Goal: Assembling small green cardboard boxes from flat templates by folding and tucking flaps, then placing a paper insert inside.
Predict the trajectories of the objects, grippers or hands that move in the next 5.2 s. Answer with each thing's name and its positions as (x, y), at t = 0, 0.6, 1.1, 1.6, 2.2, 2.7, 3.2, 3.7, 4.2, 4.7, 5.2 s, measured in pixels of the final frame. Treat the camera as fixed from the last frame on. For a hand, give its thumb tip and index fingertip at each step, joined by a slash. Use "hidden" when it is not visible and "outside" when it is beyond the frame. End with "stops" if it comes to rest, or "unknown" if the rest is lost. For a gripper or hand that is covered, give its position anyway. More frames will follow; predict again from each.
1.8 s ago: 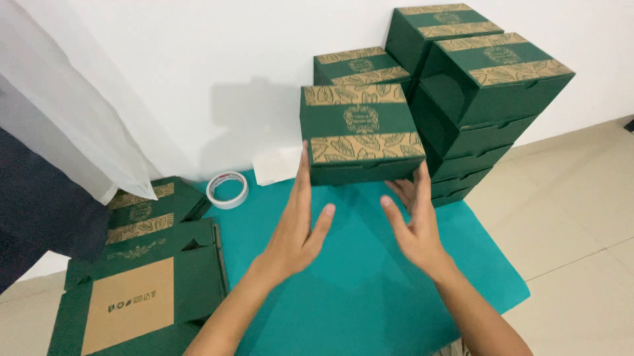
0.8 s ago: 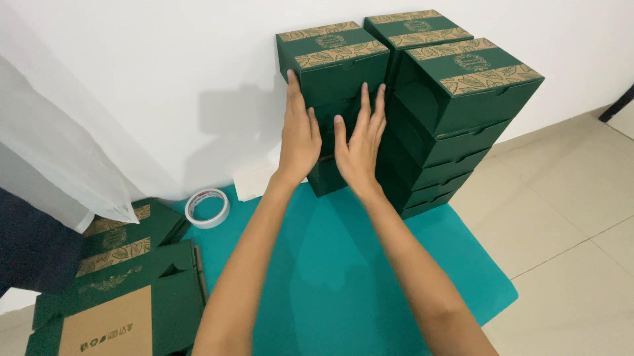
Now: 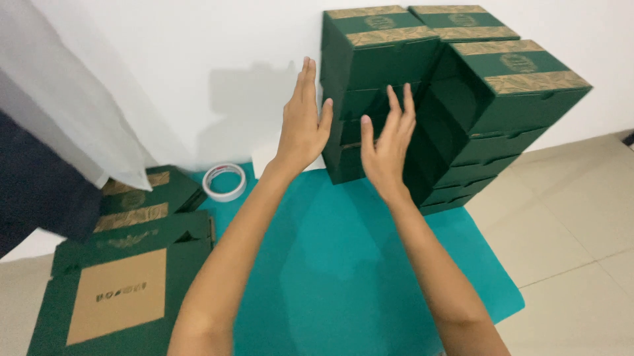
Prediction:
left hand: (327, 99)/(312, 62) (172, 326)/(183, 303) outside/(161, 312) outside/(187, 326) outside/(185, 329) outside/(183, 331) outside/(182, 331) outside/(181, 332) outside/(177, 330) outside/(184, 330) (152, 354)/(156, 314)
right hand: (367, 118)/(388, 90) (345, 321)/(335, 297) (313, 335)/(306, 312) stops

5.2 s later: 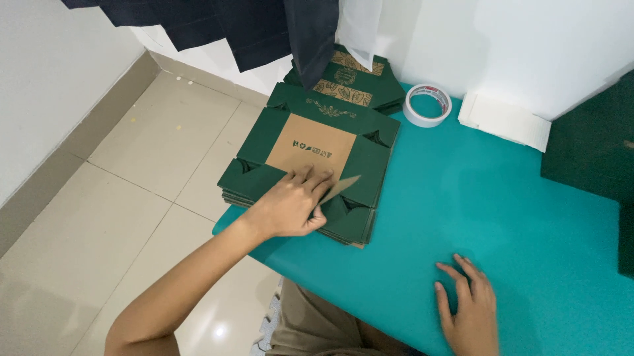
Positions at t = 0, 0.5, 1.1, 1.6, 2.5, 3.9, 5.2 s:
flat green and brown box template: (318, 136) (319, 133) (320, 128) (331, 148) (452, 237) (458, 223) (463, 224)
left hand: (318, 207)/(331, 180) (294, 203)/(325, 179) (300, 186)/(329, 173) (294, 208)/(337, 203) (429, 317)/(421, 297) (411, 278)/(412, 260) (421, 331)/(436, 292)
right hand: (438, 287)/(442, 265) (392, 286)/(382, 262) (333, 187)/(331, 167) (373, 148)/(383, 126) (517, 234)/(527, 215) (479, 298)/(467, 280) (445, 326)/(443, 298)

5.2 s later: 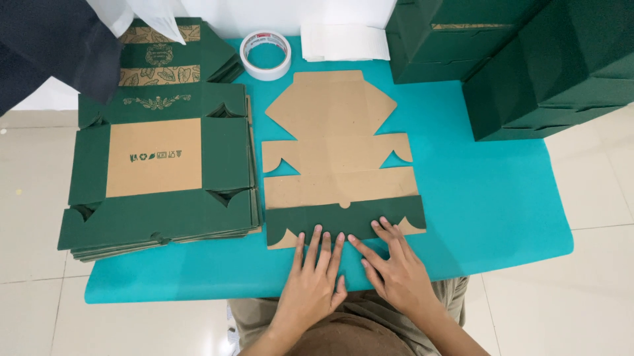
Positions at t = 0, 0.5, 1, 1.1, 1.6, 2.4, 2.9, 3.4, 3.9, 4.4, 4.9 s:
flat green and brown box template: (339, 163) (341, 162) (343, 162) (343, 163) (346, 168) (342, 148) (340, 144) (340, 147) (339, 162) (338, 176) (336, 177)
left hand: (346, 277)/(343, 236) (330, 276)/(325, 235) (340, 265)/(325, 209) (340, 269)/(326, 212) (330, 248)/(326, 226) (310, 148)/(303, 138) (312, 157)/(314, 133) (331, 169)/(322, 135) (333, 160)/(330, 130) (355, 175)/(347, 138) (360, 180)/(346, 139)
right hand: (363, 261)/(351, 238) (382, 257)/(371, 237) (377, 255)/(386, 242) (377, 259)/(380, 230) (406, 233)/(384, 223) (365, 146)/(369, 130) (369, 149)/(362, 124) (350, 156)/(347, 128) (370, 185)/(371, 161) (340, 221)/(357, 191) (406, 170)/(406, 150)

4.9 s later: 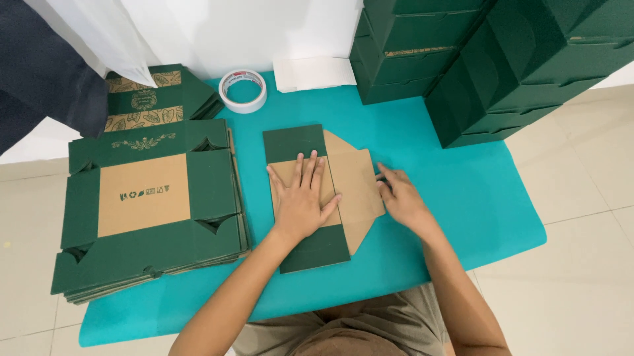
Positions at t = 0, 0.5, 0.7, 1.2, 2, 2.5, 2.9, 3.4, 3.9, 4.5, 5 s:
left hand: (340, 196)/(323, 160) (341, 197)/(324, 161) (341, 197)/(324, 162) (341, 197)/(324, 162) (336, 195)/(308, 155) (237, 199)/(213, 157) (267, 195)/(273, 172) (356, 220)/(353, 208) (348, 220)/(351, 209) (355, 248)/(364, 216) (353, 251)/(357, 215)
right hand: (383, 183)/(381, 164) (368, 183)/(357, 171) (369, 184)/(362, 177) (379, 208)/(374, 211) (379, 207)/(386, 199) (401, 194)/(396, 189) (401, 199)/(394, 196) (395, 212)/(388, 204) (392, 213)/(382, 211) (392, 222)/(376, 219) (398, 218)/(381, 216)

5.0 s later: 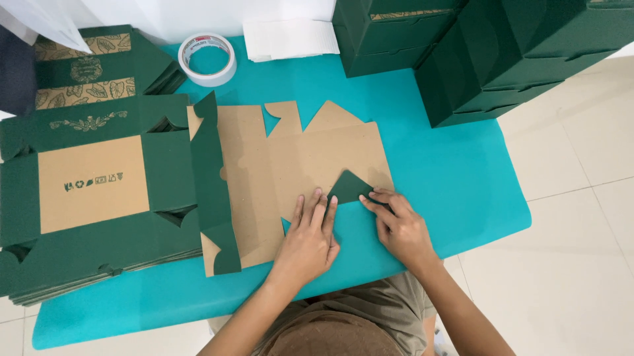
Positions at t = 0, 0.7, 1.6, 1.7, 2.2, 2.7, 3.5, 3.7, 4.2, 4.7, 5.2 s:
flat green and brown box template: (287, 174) (288, 176) (328, 165) stops
left hand: (330, 240)/(335, 202) (331, 234)/(329, 202) (327, 244)/(301, 197) (328, 246)/(312, 203) (333, 241)/(332, 207) (336, 237)/(330, 202) (334, 237)/(329, 202) (334, 238)/(330, 204) (334, 240)/(330, 202) (333, 241)/(323, 198) (334, 245)/(320, 199)
right hand: (379, 206)/(361, 203) (375, 201)/(376, 198) (405, 187)/(387, 181) (395, 191)/(376, 182) (378, 202)/(366, 189) (376, 206)/(365, 192) (367, 212)/(353, 195) (362, 215)/(353, 197) (351, 218)/(345, 198) (340, 224)/(334, 198) (333, 226)/(326, 203)

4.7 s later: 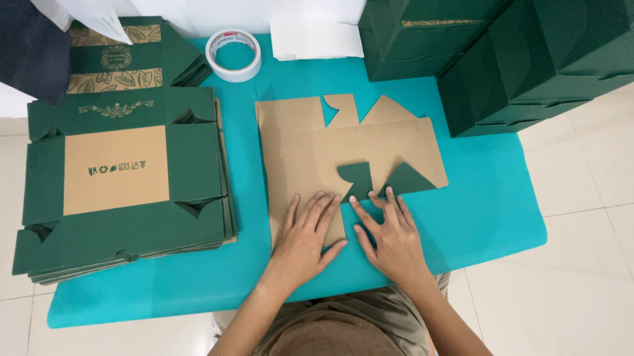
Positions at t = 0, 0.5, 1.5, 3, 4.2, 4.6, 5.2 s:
left hand: (347, 243)/(339, 200) (348, 247)/(337, 200) (322, 250)/(308, 212) (323, 222)/(329, 200) (341, 238)/(317, 201) (320, 238)/(296, 205) (267, 231)/(260, 228)
right hand: (355, 226)/(351, 200) (348, 228)/(342, 205) (375, 222)/(368, 203) (366, 223)/(350, 205) (365, 225)/(354, 203) (361, 228)/(351, 206) (333, 232)/(324, 208)

